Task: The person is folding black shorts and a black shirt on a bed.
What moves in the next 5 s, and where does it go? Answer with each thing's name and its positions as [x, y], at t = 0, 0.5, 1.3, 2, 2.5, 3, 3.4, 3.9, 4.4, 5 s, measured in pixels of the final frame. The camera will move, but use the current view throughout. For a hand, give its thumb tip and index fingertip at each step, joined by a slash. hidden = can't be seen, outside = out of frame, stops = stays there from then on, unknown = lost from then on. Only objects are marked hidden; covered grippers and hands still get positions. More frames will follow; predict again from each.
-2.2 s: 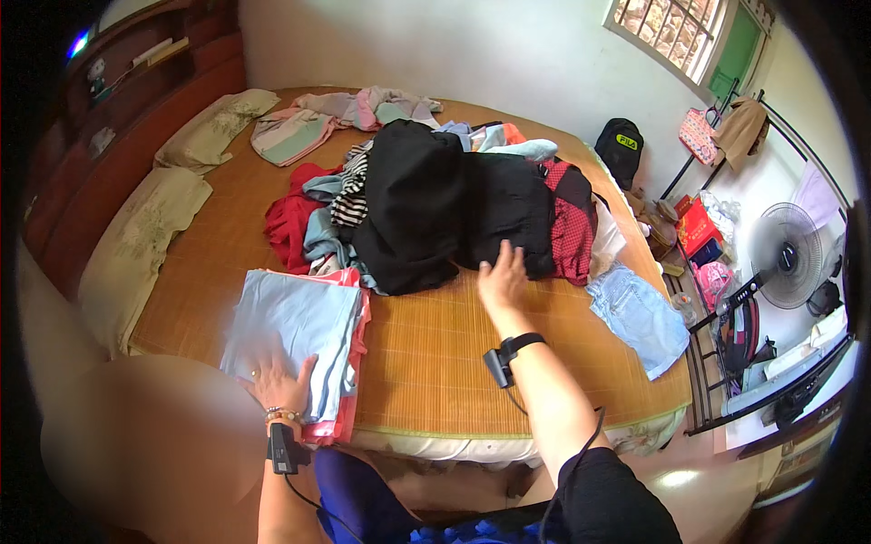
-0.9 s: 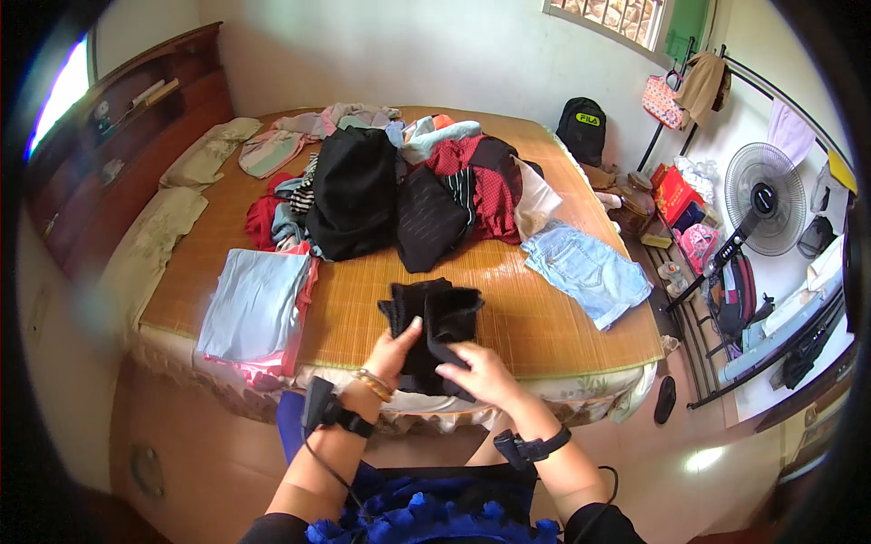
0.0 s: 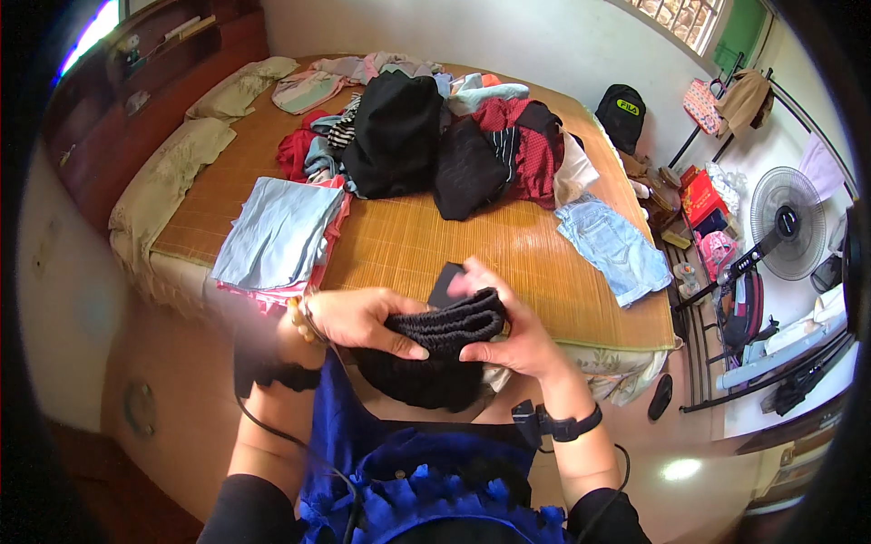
black shorts: [433, 347] [443, 363] [470, 292] [461, 271] [474, 264] [473, 263] [468, 253] [466, 265] stops
left hand: [423, 360]/[446, 334] [494, 308]/[478, 266] [368, 172]/[374, 155] [412, 146]/[411, 137] [420, 143]/[426, 117] [381, 117]/[393, 103] [386, 124]/[399, 112] [387, 144]/[398, 134] [387, 146]/[392, 136] [401, 145]/[402, 146]
right hand: [463, 342]/[477, 274] [467, 321]/[480, 281] [612, 275]/[600, 261] [612, 257]/[609, 242] [653, 268]/[643, 252] [646, 266]/[643, 249] [652, 260]/[642, 243] [646, 255]/[628, 244] [641, 250]/[625, 239] [642, 254]/[619, 246]

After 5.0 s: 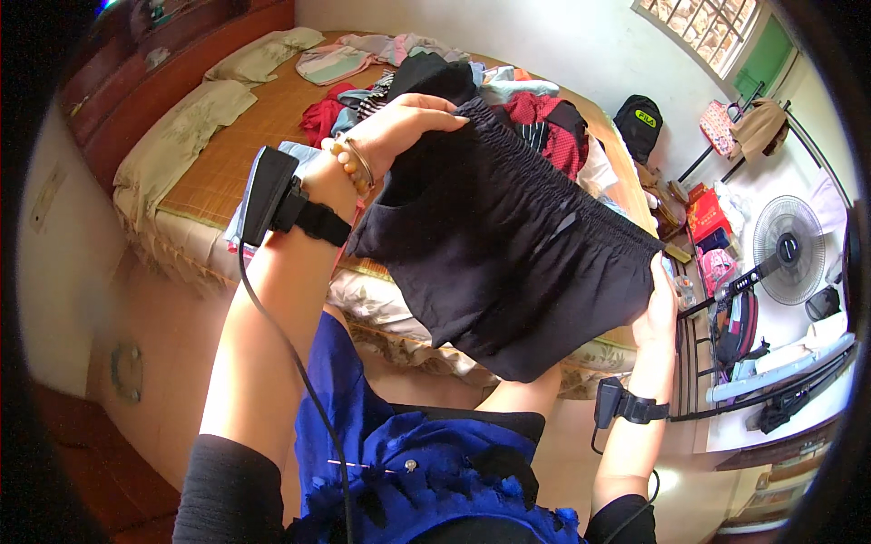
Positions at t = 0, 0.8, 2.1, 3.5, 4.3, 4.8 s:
black shorts: [504, 248] [516, 264] [528, 236] [443, 260] [462, 242] [439, 244]
left hand: [460, 120]/[458, 122] [545, 161]/[542, 159] [516, 145]/[493, 116] [366, 301]/[373, 290] [408, 242]/[407, 216] [411, 262]/[408, 234]
right hand: [661, 254]/[639, 245] [637, 237]/[609, 220] [622, 220]/[609, 202] [488, 316]/[492, 302] [435, 255]/[448, 224] [462, 256]/[494, 221]

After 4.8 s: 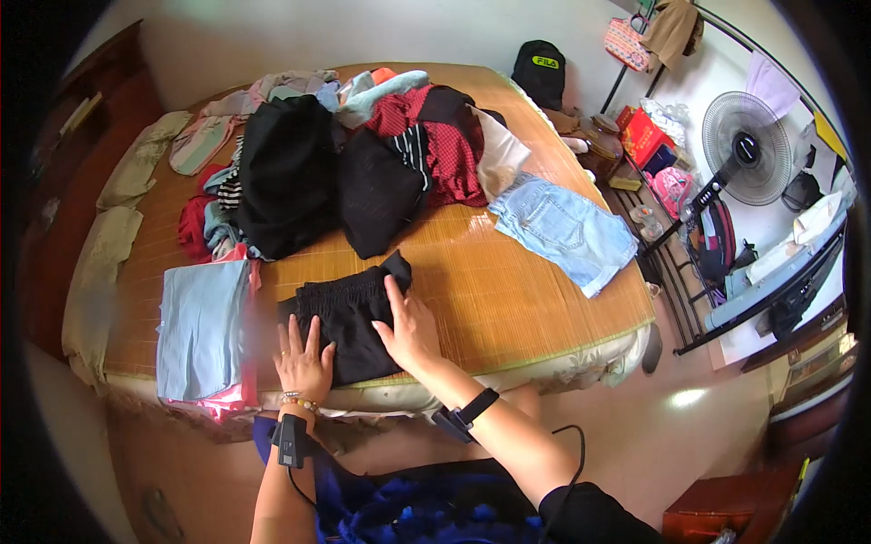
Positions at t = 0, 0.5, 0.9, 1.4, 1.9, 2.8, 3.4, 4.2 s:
black shorts: [347, 320] [439, 250] [536, 221] [553, 223] stops
black shirt with white stripes: [381, 188] [381, 188] [381, 188] [379, 179] [382, 311] [369, 352] [339, 478] [360, 405]
left hand: [329, 347]/[313, 319] [310, 341]/[285, 317] [331, 352]/[303, 324] [348, 344]/[318, 319] [339, 336]/[317, 316] [331, 349]/[340, 335] [214, 353]/[285, 274] unknown
right hand: [376, 323]/[393, 273] [469, 218]/[484, 178] [572, 242]/[601, 214] [376, 238]/[378, 218] [426, 371]/[421, 365] [371, 422]/[368, 414] [418, 463]/[398, 352] [760, 237]/[727, 143]

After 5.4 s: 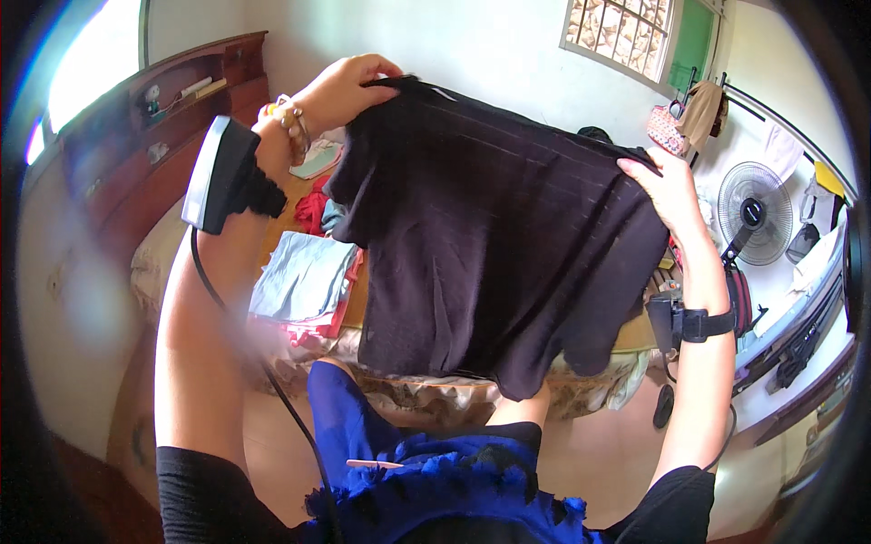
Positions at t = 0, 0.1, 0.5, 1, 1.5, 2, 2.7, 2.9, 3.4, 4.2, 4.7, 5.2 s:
black shirt with white stripes: [497, 231] [491, 239] [481, 253] [493, 258] [478, 254] [478, 249] [511, 263] [494, 265] [492, 257] [458, 233] [449, 225] [439, 201]
left hand: [386, 91]/[397, 77] [391, 104]/[401, 89] [406, 127]/[400, 118] [390, 134]/[398, 121] [385, 111]/[388, 127] [386, 101]/[404, 107] [544, 121]/[543, 130] [533, 118]/[540, 125] [533, 135]/[512, 94] [543, 97]/[528, 111] [470, 39]/[476, 60] [474, 31]/[484, 42]
right hand: [623, 164]/[636, 169] [627, 166]/[627, 164] [636, 160]/[637, 163] [624, 213]/[639, 216] [628, 183]/[635, 175] [604, 170]/[593, 169] [555, 120]/[555, 109] [544, 111]/[547, 105] [559, 148]/[542, 104] [498, 298]/[516, 220] [521, 270]/[509, 257] [452, 432]/[433, 341]

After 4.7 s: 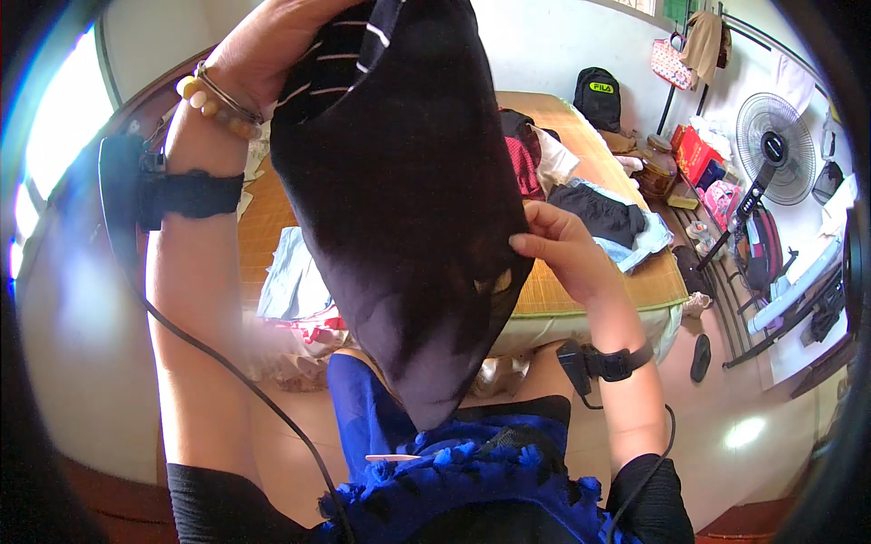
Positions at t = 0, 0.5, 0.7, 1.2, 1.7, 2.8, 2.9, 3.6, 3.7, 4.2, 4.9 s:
black shirt with white stripes: [408, 204] [383, 179] [398, 164] [413, 169] [439, 176] [439, 180] [440, 180] [473, 193] [477, 179] [471, 177] [513, 157]
left hand: outside outside outside outside outside outside outside outside outside outside [544, 7]/[538, 21]
right hand: [515, 240]/[501, 225] [438, 451]/[406, 348] [485, 387]/[400, 283] [433, 312]/[420, 296] [446, 320]/[464, 303] [480, 346]/[484, 322] [472, 352]/[476, 328] [583, 283]/[588, 275] [626, 249]/[626, 238] [642, 151]/[626, 125] [617, 117]/[616, 111]

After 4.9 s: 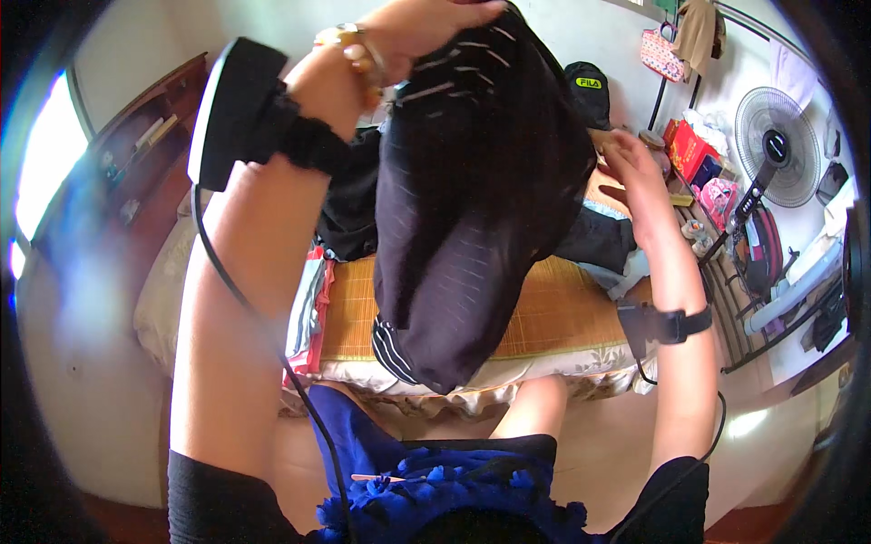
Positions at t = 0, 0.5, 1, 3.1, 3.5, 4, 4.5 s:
black shirt with white stripes: [470, 204] [464, 254] [436, 235] [381, 266] [437, 250] [437, 362] [437, 371]
left hand: [497, 6]/[492, 24] outside/[518, 14] [242, 32]/[262, 41] unknown
right hand: [600, 140]/[600, 129] [515, 88]/[510, 66] [603, 56]/[598, 48] [750, 44]/[735, 11] [627, 92]/[625, 82] [600, 269]/[586, 255] [542, 443]/[532, 423]

